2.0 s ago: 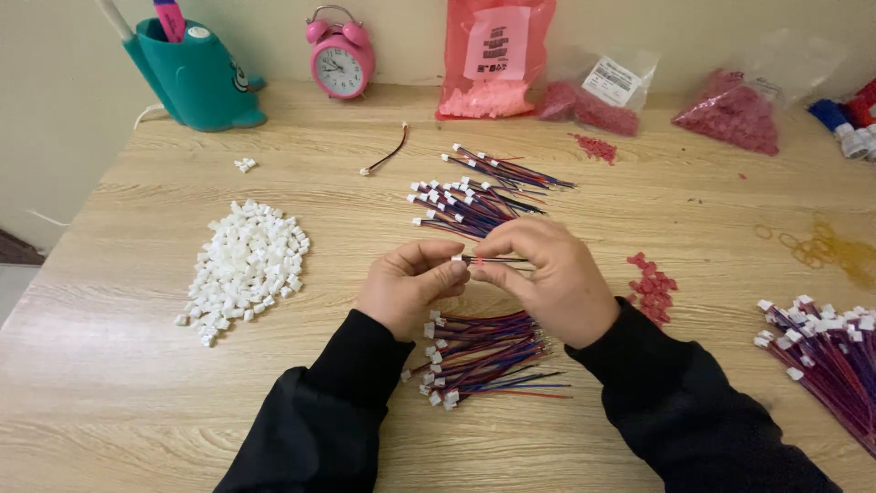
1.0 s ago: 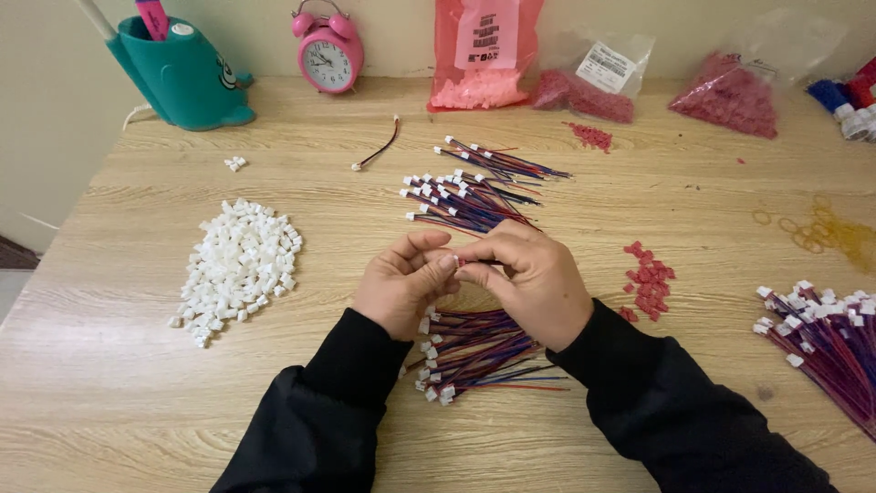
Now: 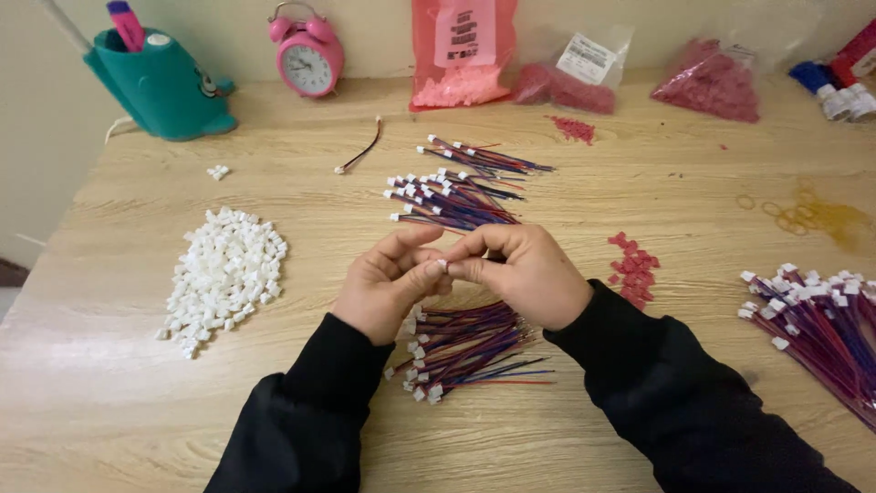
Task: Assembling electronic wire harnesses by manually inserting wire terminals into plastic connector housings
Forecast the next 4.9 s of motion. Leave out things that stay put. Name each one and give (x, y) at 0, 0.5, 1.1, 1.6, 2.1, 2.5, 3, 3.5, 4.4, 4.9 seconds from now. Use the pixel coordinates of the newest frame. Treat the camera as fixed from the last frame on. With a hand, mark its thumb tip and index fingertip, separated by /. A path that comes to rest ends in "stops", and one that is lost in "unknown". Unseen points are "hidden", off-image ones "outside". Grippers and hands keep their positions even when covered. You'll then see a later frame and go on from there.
three-wire harness with white connector: (471, 262) (466, 273) (451, 287) hidden hidden hidden hidden hidden hidden hidden
three-wire harness with white connector: hidden hidden hidden (431, 225) (436, 232) (429, 246) (426, 247) (430, 234) (445, 247) (435, 247)
small red plastic clip: hidden hidden hidden hidden hidden hidden (546, 293) (537, 299) (473, 258) (418, 250)
left hand: (441, 265)/(439, 232) (441, 278)/(435, 244) (396, 239)/(396, 212) (397, 221)/(390, 211) (387, 245)/(381, 232) (387, 239)/(384, 232) (379, 235)/(380, 231) (398, 245)/(390, 224) (413, 249)/(411, 237) (411, 250)/(409, 237)
right hand: (442, 266)/(442, 257) (438, 279)/(437, 269) (441, 278)/(431, 273) (626, 201)/(627, 193) (609, 237)/(612, 235) (596, 330)/(601, 312) (595, 289)/(596, 288) (540, 299)/(545, 290) (480, 259)/(471, 257) (419, 252)/(414, 245)

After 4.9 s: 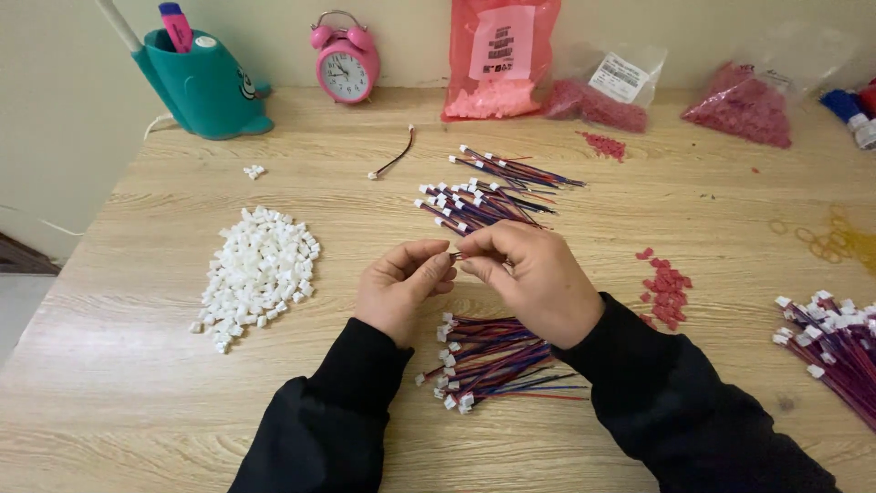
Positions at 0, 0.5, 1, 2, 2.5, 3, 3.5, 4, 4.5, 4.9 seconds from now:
three-wire harness with white connector: (472, 256) (475, 258) (476, 261) (477, 269) (474, 272) (478, 274) (479, 270) hidden hidden hidden
three-wire harness with white connector: hidden hidden hidden hidden hidden hidden hidden (476, 241) (492, 246) (498, 251)
left hand: (445, 258)/(443, 244) (448, 258)/(442, 239) (450, 261)/(444, 239) (461, 272)/(455, 235) (456, 273)/(440, 227) (470, 281)/(460, 236) (460, 271)/(456, 241) (430, 236)/(435, 215) (457, 239)/(459, 228) (470, 244)/(465, 232)
right hand: (461, 260)/(456, 252) (456, 264)/(458, 258) (458, 262)/(453, 256) (462, 272)/(460, 264) (458, 281)/(457, 270) (468, 277)/(471, 269) (464, 270)/(463, 259) (647, 221)/(635, 215) (648, 263)/(647, 257) (638, 258)/(636, 252)

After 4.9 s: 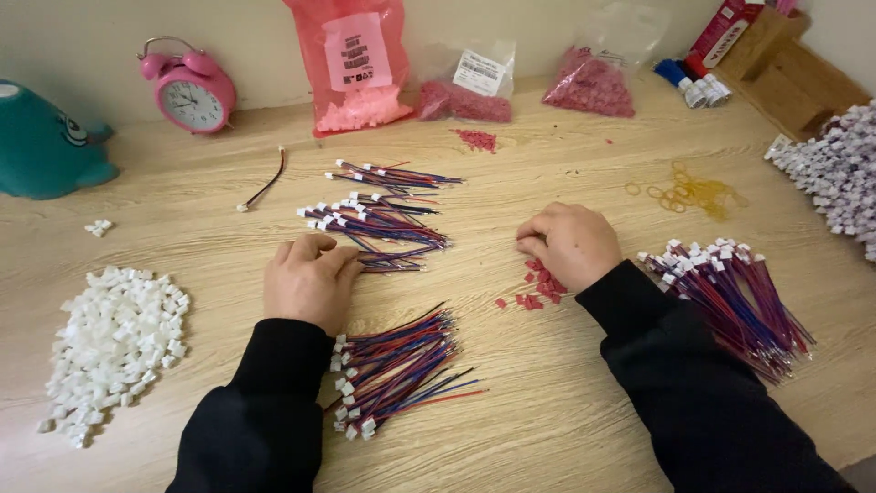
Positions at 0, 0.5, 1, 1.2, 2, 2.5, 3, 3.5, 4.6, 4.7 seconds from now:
three-wire harness with white connector: (386, 263) (379, 269) (370, 269) (373, 269) (371, 271) (364, 277) (366, 280) (370, 277) (361, 295) (361, 296)
small red plastic clip: hidden hidden hidden (488, 265) (433, 266) (334, 278) (340, 283) (345, 282) (350, 300) hidden
left hand: (359, 261)/(352, 249) (344, 265)/(342, 259) (334, 263)/(329, 247) (347, 265)/(336, 244) (340, 274)/(335, 262) (342, 278)/(338, 260) (347, 281)/(345, 266) (346, 282)/(340, 261) (351, 299)/(346, 265) (357, 301)/(353, 269)
right hand: (520, 242)/(518, 237) (502, 302)/(503, 288) (493, 289)/(493, 285) (496, 267)/(490, 264) (439, 277)/(434, 251) (338, 276)/(329, 270) (347, 284)/(333, 279) (348, 289)/(340, 273) (348, 302)/(347, 291) (347, 303)/(350, 292)

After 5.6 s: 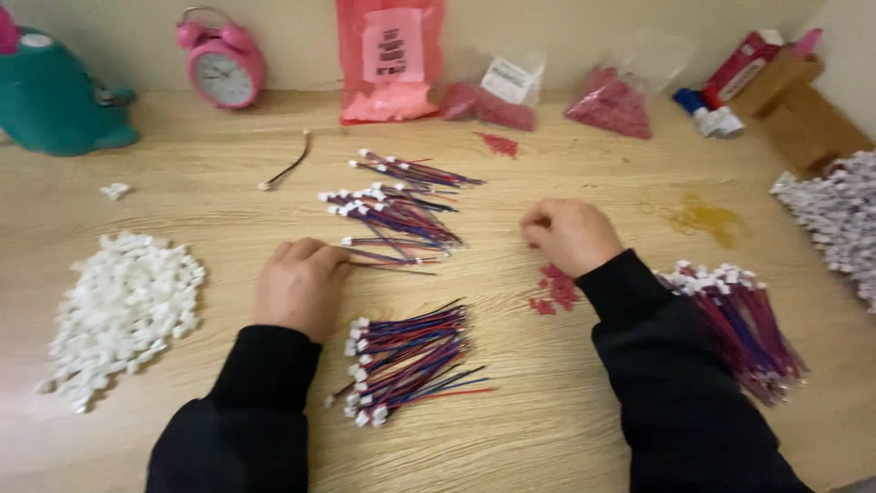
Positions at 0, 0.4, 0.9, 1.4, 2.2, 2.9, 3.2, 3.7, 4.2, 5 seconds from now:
three-wire harness with white connector: (381, 267) (364, 253) (373, 257) (384, 259) (368, 255) (384, 259) (387, 261) (385, 263) (386, 265) (382, 269)
small red plastic clip: hidden hidden hidden hidden (361, 252) (360, 261) (360, 265) (363, 270) (365, 274) hidden
left hand: (350, 262)/(349, 255) (341, 260)/(342, 251) (343, 255)/(347, 245) (351, 256)/(357, 252) (355, 261)/(354, 246) (360, 260)/(358, 243) (363, 262)/(358, 245) (365, 265)/(361, 244) (365, 269)/(362, 246) (368, 273)/(368, 248)
right hand: (529, 232)/(528, 222) (540, 244)/(541, 237) (534, 247)/(538, 241) (529, 304)/(537, 296) (369, 257)/(362, 236) (357, 266)/(356, 256) (358, 267)/(357, 255) (365, 267)/(360, 262) (366, 273)/(364, 267) (362, 273)/(362, 266)

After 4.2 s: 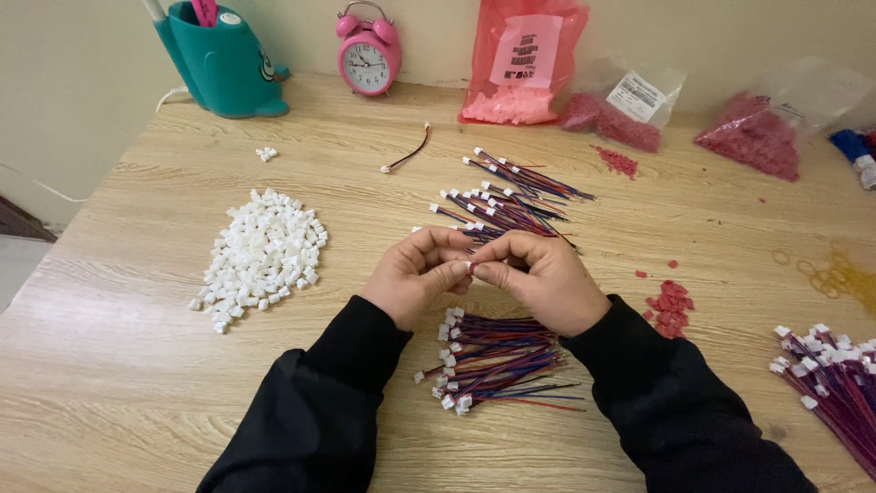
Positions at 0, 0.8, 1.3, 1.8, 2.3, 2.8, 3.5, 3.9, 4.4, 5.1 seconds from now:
three-wire harness with white connector: (490, 264) (487, 267) (482, 272) (477, 270) (478, 288) hidden hidden hidden hidden hidden
three-wire harness with white connector: hidden (438, 235) (438, 235) (438, 235) (438, 235) (466, 250) (453, 267) (469, 236) (501, 245) (503, 255)
left hand: (467, 264)/(468, 242) (472, 268)/(475, 245) (477, 268)/(483, 247) (471, 272)/(467, 238) (483, 278)/(481, 246) (441, 251)/(437, 226) (408, 252)/(407, 243) (424, 231)/(428, 227) (452, 249)/(454, 240) (453, 252)/(457, 255)
right hand: (474, 268)/(472, 262) (471, 268)/(471, 261) (469, 267)/(475, 261) (474, 269)/(475, 261) (473, 274)/(478, 267) (580, 236)/(570, 227) (645, 278)/(651, 269) (630, 267)/(639, 266) (639, 249)/(642, 241) (569, 198)/(583, 199)

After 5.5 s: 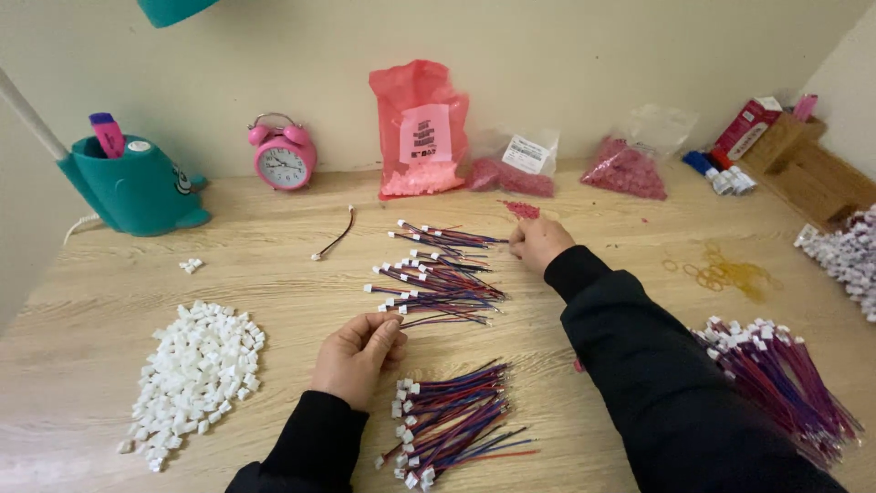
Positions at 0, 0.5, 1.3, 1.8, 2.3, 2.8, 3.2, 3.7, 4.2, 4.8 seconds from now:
three-wire harness with white connector: (441, 319) (444, 312) (421, 329) (438, 329) (442, 329) (452, 329) (450, 326) (446, 327) (449, 328) (458, 331)
small red plastic clip: (509, 242) (516, 241) (430, 314) (423, 326) (418, 330) (419, 330) (421, 330) (421, 328) hidden hidden
left hand: (395, 324)/(399, 324) (394, 326)/(399, 322) (395, 322)/(398, 317) (397, 319)/(396, 309) (403, 321)/(414, 324) (405, 319)/(413, 335) (401, 321)/(410, 338) (401, 323)/(410, 337) (401, 324)/(408, 340) (415, 336)/(416, 351)
right hand: (518, 250)/(515, 251) (517, 251)/(517, 250) (439, 313)/(427, 309) (422, 331)/(418, 322) (421, 334)/(414, 324) (419, 340)/(418, 320) (422, 332)/(417, 323) (424, 324)/(412, 321) (423, 328)/(416, 332) (426, 341)/(427, 344)

